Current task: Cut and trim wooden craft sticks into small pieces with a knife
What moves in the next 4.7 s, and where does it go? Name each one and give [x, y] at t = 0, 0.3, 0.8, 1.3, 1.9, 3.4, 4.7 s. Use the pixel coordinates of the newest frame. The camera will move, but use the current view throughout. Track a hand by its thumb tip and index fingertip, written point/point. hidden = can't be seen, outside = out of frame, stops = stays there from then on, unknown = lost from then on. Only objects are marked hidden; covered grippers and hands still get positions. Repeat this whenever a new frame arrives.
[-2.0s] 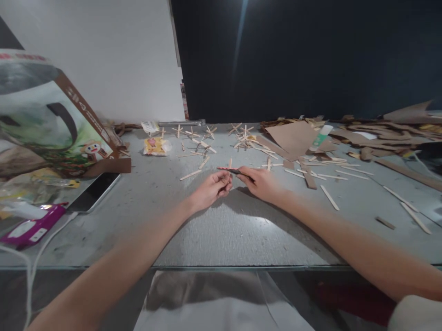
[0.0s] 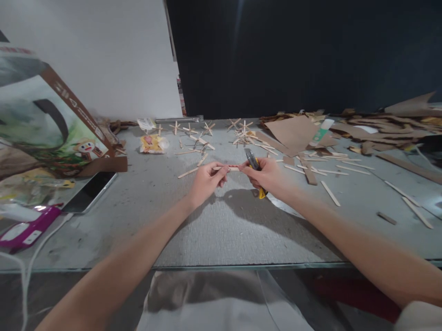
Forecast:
black and yellow utility knife: [256, 168] [256, 169] [252, 171] [244, 178] [245, 180] [248, 193] [249, 193]
wooden craft stick: [231, 168] [229, 167] [224, 164] [224, 158] stops
left hand: [232, 165]/[229, 172] [227, 159]/[229, 172] [237, 167]/[235, 173] [234, 166]/[229, 175] [229, 171]/[230, 174] [226, 160]/[225, 176] [225, 156]/[223, 177]
right hand: [236, 165]/[245, 172] [236, 165]/[244, 171] [234, 166]/[240, 174] [237, 175]/[239, 183] [237, 177]/[233, 183] [232, 176]/[226, 178] [232, 176]/[233, 182]

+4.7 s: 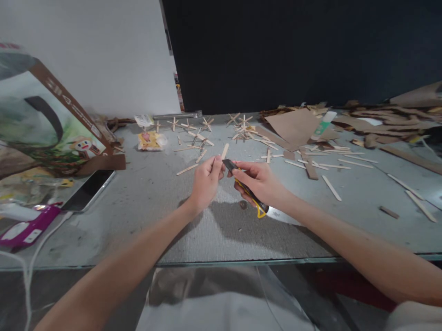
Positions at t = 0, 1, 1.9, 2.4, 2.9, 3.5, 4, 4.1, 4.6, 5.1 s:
black and yellow utility knife: [247, 189] [249, 187] [245, 172] [240, 174] [241, 173] [239, 174] [239, 172] [240, 172] [249, 165] [250, 167]
wooden craft stick: [224, 154] [227, 154] [228, 173] [227, 173] [227, 174] [227, 173] [225, 172] [225, 173] [222, 165] [222, 173]
left hand: [222, 152]/[221, 173] [224, 150]/[221, 173] [236, 165]/[219, 181] unknown

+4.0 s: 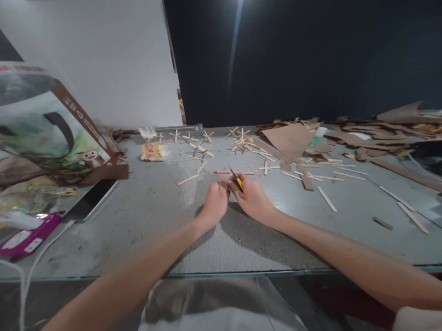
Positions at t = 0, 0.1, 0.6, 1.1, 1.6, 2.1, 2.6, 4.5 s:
black and yellow utility knife: [239, 183] [239, 182] [248, 176] [249, 178] [250, 177] [243, 180] [243, 185] [241, 189]
wooden craft stick: [226, 183] [226, 183] [223, 176] [223, 183] [225, 170] [215, 167] [220, 166] [227, 173]
left hand: [227, 173]/[225, 194] [226, 173]/[225, 194] [225, 169]/[214, 188] [228, 173]/[215, 191] [237, 173]/[231, 180] [225, 166]/[221, 173] [231, 169]/[223, 176] [223, 185]/[226, 174]
right hand: [229, 182]/[230, 187] [229, 181]/[231, 187] [232, 176]/[234, 181] [228, 180]/[237, 186] [230, 173]/[238, 185] [234, 178]/[239, 176] [235, 183]/[231, 186] [235, 188]/[235, 196]

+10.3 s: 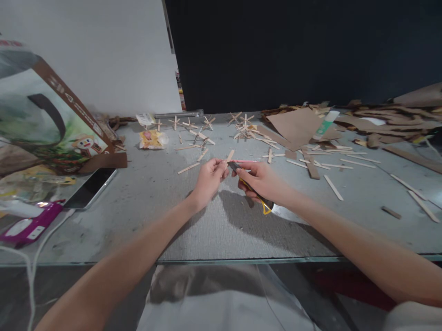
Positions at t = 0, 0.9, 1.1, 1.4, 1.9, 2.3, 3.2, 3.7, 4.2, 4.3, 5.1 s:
black and yellow utility knife: [251, 188] [249, 168] [249, 168] [249, 168] [243, 163] [242, 163] [250, 165] stops
wooden craft stick: [229, 158] [228, 150] [229, 150] [230, 150] [232, 151] [231, 153] [238, 154] [242, 153] stops
left hand: [229, 158]/[227, 168] [229, 153]/[226, 160] [229, 153]/[227, 161] [230, 152]/[228, 161] [232, 154]/[232, 159] [232, 156]/[233, 159] [236, 159]/[234, 150] [239, 159]/[235, 163] [244, 160]/[242, 168] stops
right hand: [232, 172]/[232, 176] [236, 165]/[244, 177] [237, 165]/[244, 176] [238, 167]/[240, 175] [242, 165]/[239, 167] [240, 166]/[237, 167] [247, 167]/[238, 166] [246, 167]/[239, 169] stops

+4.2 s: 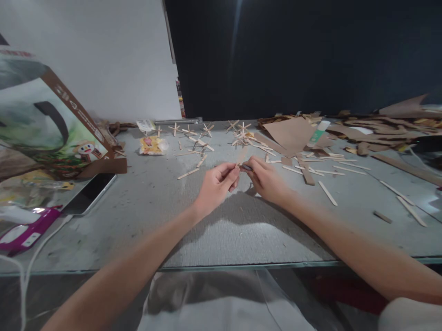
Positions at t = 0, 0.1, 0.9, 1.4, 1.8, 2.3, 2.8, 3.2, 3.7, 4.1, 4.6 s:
wooden craft stick: [241, 160] [241, 160] [242, 160] [242, 161] [241, 164] [238, 166] [234, 167] [234, 166] [238, 171] [230, 162] [234, 166]
left hand: [244, 166]/[241, 174] [244, 167]/[241, 174] [242, 166]/[241, 175] [242, 167]/[240, 178] [242, 169]/[238, 181] [240, 170]/[238, 181] [237, 171]/[233, 180] [237, 170]/[234, 179] [241, 173]/[236, 185] [232, 166]/[230, 177] [238, 169]/[236, 179]

